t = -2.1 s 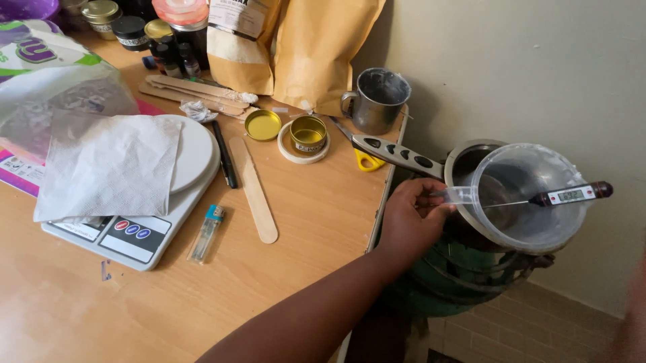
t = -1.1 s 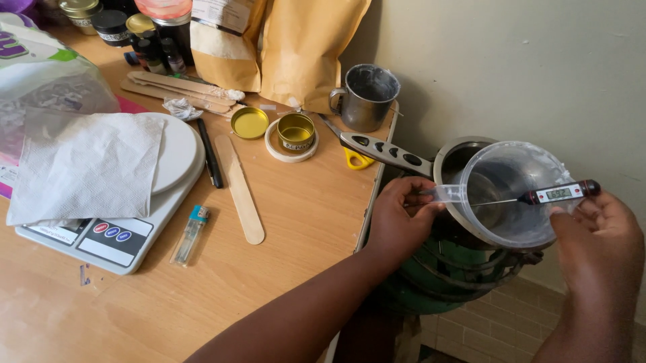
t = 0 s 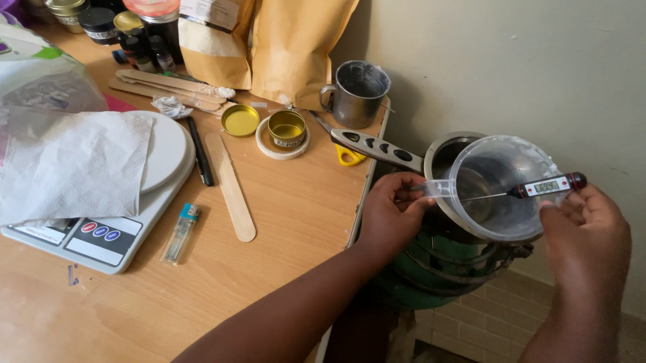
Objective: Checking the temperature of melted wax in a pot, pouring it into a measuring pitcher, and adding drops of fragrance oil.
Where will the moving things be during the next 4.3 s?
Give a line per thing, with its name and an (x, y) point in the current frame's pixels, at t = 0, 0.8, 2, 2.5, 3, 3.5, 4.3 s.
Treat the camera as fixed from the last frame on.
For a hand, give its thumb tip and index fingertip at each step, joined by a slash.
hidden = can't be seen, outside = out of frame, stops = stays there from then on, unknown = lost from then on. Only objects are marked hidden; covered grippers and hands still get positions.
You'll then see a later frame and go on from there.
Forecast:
right hand: (548, 206)/(554, 189) (565, 194)/(595, 180) (580, 188)/(595, 175) (571, 193)/(593, 171) stops

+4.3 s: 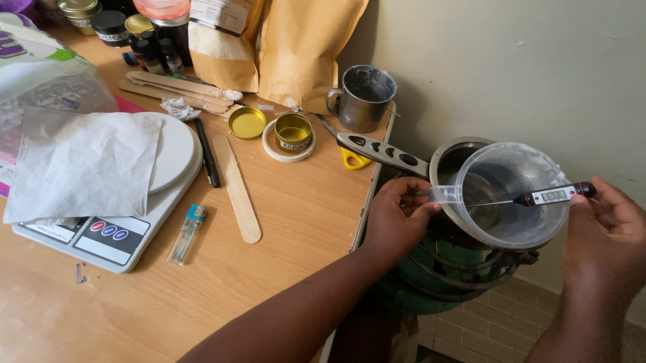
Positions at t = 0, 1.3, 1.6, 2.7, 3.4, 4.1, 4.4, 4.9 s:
right hand: (580, 197)/(596, 179) (580, 199)/(602, 179) (585, 207)/(619, 181) (587, 207)/(605, 184) stops

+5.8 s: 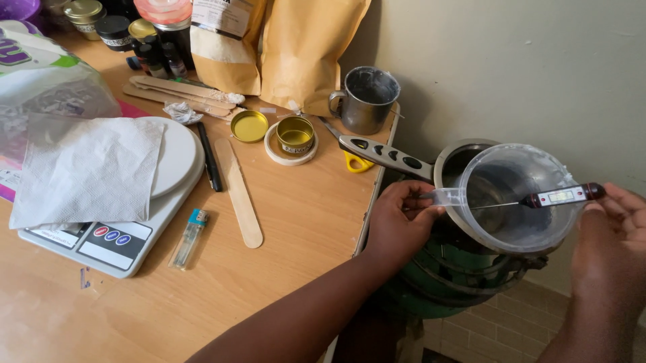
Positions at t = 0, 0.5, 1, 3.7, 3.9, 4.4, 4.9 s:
clear plastic measuring pitcher: (515, 198) (516, 199) (518, 198) (342, 177) (301, 206) (304, 257) (302, 255)
digital probe thermometer: (559, 197) (561, 199) (614, 200) (611, 249) (516, 243) (367, 226) (364, 216)
left hand: (441, 210)/(433, 191) (441, 210)/(436, 181) (442, 204)/(435, 185) (242, 195)/(238, 186) (192, 214)/(195, 205) (188, 242)/(199, 238) (154, 219)/(143, 172)
right hand: (593, 206)/(609, 187) (590, 203)/(601, 179) (602, 215)/(608, 198) (634, 288)/(636, 276) (553, 272)/(565, 259) (384, 244)/(398, 230) (378, 233)/(386, 216)

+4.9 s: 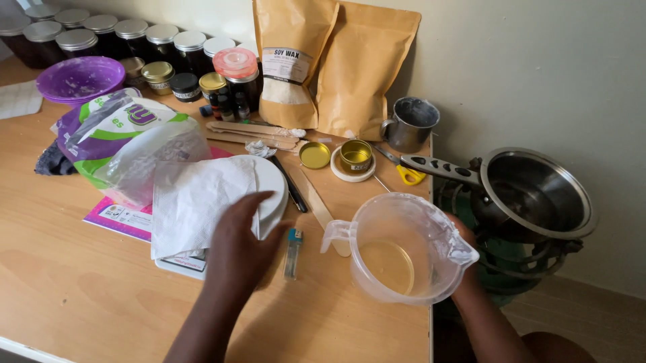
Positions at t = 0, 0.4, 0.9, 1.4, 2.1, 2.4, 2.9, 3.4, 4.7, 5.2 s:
clear plastic measuring pitcher: (404, 248) (404, 248) (404, 248) (404, 248) (402, 244) (394, 226) (402, 217) (384, 200) (394, 221) (402, 218)
wrinkled white paper napkin: (200, 200) (208, 193) (257, 187) stops
folded white paper napkin: hidden hidden (172, 182) (201, 143) (568, 210) (439, 230) (393, 248) (423, 253) (340, 318) (328, 315)
left hand: (287, 230)/(275, 195) (234, 210)/(248, 201) (225, 202)/(210, 187) (195, 189)/(199, 221) (361, 215)/(333, 245) (329, 204)/(314, 243) (332, 199)/(316, 224) (311, 186)/(291, 215) (336, 208)/(319, 240) (313, 191)/(346, 210)
right hand: (436, 231)/(439, 216) (484, 228)/(470, 223) (546, 244)/(524, 237) (528, 258)/(502, 248) (539, 251)/(595, 202) (459, 244)/(454, 223) (433, 239)/(400, 232) (434, 234)/(416, 245) (335, 358)/outside (335, 356)/(317, 359)

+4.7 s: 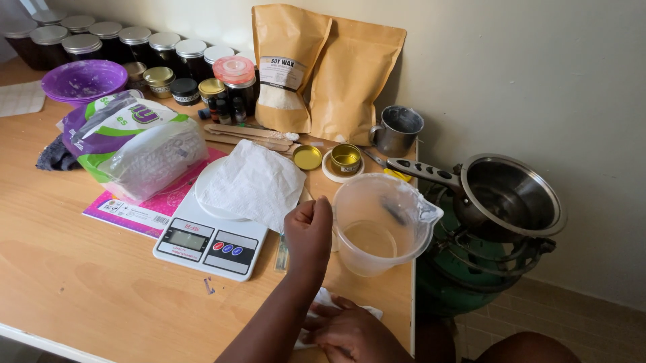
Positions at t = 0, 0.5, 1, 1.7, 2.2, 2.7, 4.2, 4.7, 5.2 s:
folded white paper napkin: (328, 311) (316, 309) (316, 317) (315, 295) stops
small dark fragrance oil bottle: (223, 112) (223, 112) (223, 112) hidden hidden hidden hidden hidden (267, 65)
left hand: (325, 201)/(308, 229) (304, 185)/(335, 204) (307, 235)/(316, 245) (228, 108)/(234, 101) (238, 109)/(220, 103) (216, 87)/(217, 92) (222, 95)/(211, 86) (227, 87)/(211, 87) (263, 41)/(235, 40)
right hand: (321, 342)/(307, 348) (322, 342)/(305, 345) (347, 331)/(353, 302) (365, 258)/(411, 225) (366, 259)/(409, 221) (369, 260)/(407, 223) (371, 259)/(406, 222) (372, 259)/(409, 224) (412, 263)/(467, 241)

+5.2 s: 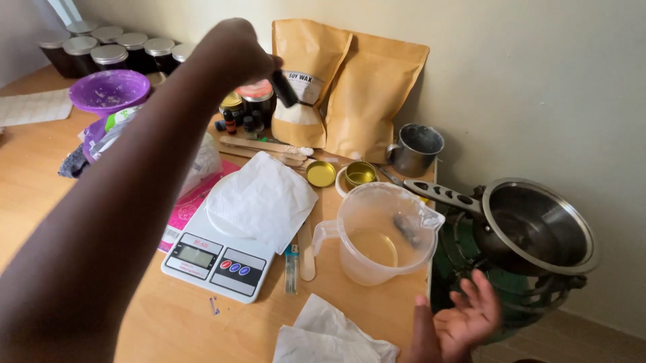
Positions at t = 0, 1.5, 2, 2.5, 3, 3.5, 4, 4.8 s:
small dark fragrance oil bottle: (285, 90) (501, 267) (473, 268) (475, 220) (453, 231) (459, 238) (452, 224) (443, 222)
small black bottle cap: (275, 73) hidden (493, 263) (487, 199) (447, 199) (458, 205) (449, 195) (416, 165)
left hand: (282, 64)/(255, 61) (473, 286)/(471, 277) (489, 295)/(457, 289) (495, 239)/(487, 236) (467, 215)/(460, 193) (467, 216)/(492, 197) (464, 204)/(475, 182) (435, 173)/(433, 154)
right hand: (421, 299)/(480, 280) (535, 241)/(510, 273) (510, 256)/(492, 262) (492, 231)/(461, 215) (473, 232)/(459, 222) (481, 220)/(442, 254) (448, 243)/(460, 215) (446, 242)/(448, 218)

